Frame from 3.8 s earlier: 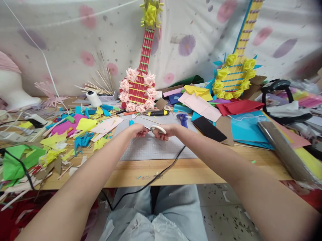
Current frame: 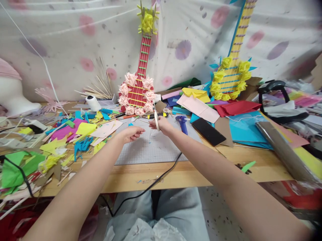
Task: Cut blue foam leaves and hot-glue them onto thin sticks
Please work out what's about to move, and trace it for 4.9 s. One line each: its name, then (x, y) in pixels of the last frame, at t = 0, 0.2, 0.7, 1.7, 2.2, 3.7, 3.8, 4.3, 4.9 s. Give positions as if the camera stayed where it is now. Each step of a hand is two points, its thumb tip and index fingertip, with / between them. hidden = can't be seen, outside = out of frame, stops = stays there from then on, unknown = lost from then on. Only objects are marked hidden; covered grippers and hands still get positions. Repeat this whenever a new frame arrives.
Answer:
white-handled scissors: (156, 118) (158, 126) (152, 132) (154, 131) (153, 132) (161, 125) stops
left hand: (145, 131)/(144, 131) (138, 123)/(138, 124) (148, 128)/(145, 128) unknown
right hand: (146, 120)/(152, 121) (154, 129)/(160, 124) (149, 141)/(154, 132) (152, 139)/(156, 135) (152, 139)/(156, 137) (161, 126)/(165, 126) (161, 126)/(164, 125) (165, 115)/(165, 114) (166, 100)/(165, 101)

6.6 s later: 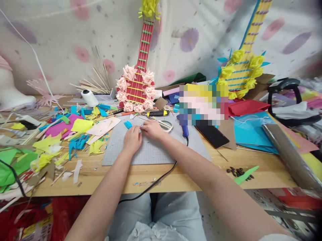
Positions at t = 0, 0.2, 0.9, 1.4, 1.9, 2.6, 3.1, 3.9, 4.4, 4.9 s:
blue hot glue gun: (184, 124) (184, 124) (184, 124) (189, 117) (157, 122) (162, 122) (164, 119) (166, 120) (166, 120) (162, 122)
single blue foam leaf: hidden hidden hidden hidden hidden hidden hidden hidden (123, 132) (134, 127)
thin wooden stick: hidden hidden (129, 129) (134, 129) (136, 130) hidden hidden hidden hidden (135, 131)
left hand: (139, 133)/(141, 128) (138, 133)/(141, 129) (130, 129)/(131, 127) (135, 129)/(134, 128) (134, 129)/(135, 128) (124, 125)/(122, 121) (124, 126)/(124, 124) (123, 129)/(125, 125) (122, 133)/(120, 131) (131, 126)/(131, 129)
right hand: (142, 130)/(142, 131) (140, 132)/(139, 132) (175, 133)/(183, 137) (182, 117)/(184, 121) (151, 125)/(155, 129) (157, 123)/(158, 125) (160, 119)/(158, 122) (160, 121)/(160, 123) (160, 121)/(160, 123) (156, 126)/(156, 128)

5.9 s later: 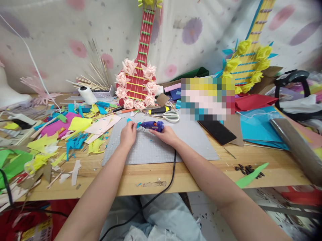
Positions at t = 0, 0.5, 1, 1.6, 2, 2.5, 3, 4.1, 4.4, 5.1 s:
blue hot glue gun: (154, 126) (155, 125) (156, 124) (192, 113) (191, 117) (194, 123) stops
single blue foam leaf: (138, 125) (139, 124) (139, 125) (136, 123) (138, 124) (147, 133) (149, 120) stops
left hand: (136, 124)/(137, 126) (136, 124)/(137, 126) (136, 124)/(136, 127) (133, 122)/(133, 126) (135, 123)/(135, 125) (145, 130)/(142, 123) (141, 127)/(141, 127) (145, 128)/(145, 132) stops
right hand: (150, 131)/(150, 129) (151, 130)/(150, 129) (152, 129)/(151, 127) (185, 115)/(187, 119) (191, 110)/(202, 104) (148, 130)/(143, 123) (150, 122)/(152, 117) (150, 123)/(155, 119) stops

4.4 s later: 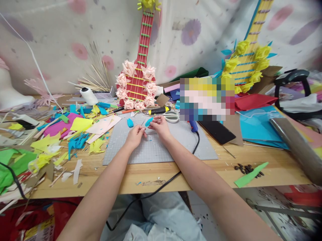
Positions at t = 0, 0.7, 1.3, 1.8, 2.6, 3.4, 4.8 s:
single blue foam leaf: (149, 122) (148, 122) (145, 121) (147, 121) (142, 120) (149, 118) (148, 118)
right hand: (150, 123)/(155, 119) (151, 123)/(156, 118) (149, 127)/(151, 116) (148, 122)/(150, 119) (143, 125)/(145, 118) (147, 120)/(153, 116) (145, 122)/(150, 126)

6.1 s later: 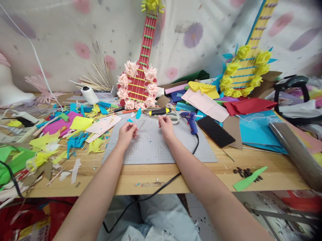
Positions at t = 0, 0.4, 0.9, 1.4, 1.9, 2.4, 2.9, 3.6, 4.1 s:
blue hot glue gun: (191, 120) (191, 120) (191, 120) (191, 120) (191, 120) (191, 120) (193, 116) (161, 127) (159, 127)
single blue foam leaf: (138, 114) (156, 125) (155, 128) stops
thin wooden stick: (135, 123) (150, 131) stops
left hand: (137, 125)/(136, 127) (147, 133)/(148, 134) (148, 134)/(147, 131) (128, 124)/(127, 123) (127, 122)/(127, 118) (147, 126)/(146, 126) (142, 126)/(143, 125) (138, 129)/(139, 127) (139, 129)/(140, 128)
right hand: (158, 115)/(160, 118) (166, 112)/(168, 117) (163, 114)/(165, 119) (163, 116)/(163, 120) (161, 119)/(161, 121) (189, 131)/(198, 134) (186, 117)/(188, 120) (156, 129)/(159, 130) (155, 130)/(157, 129)

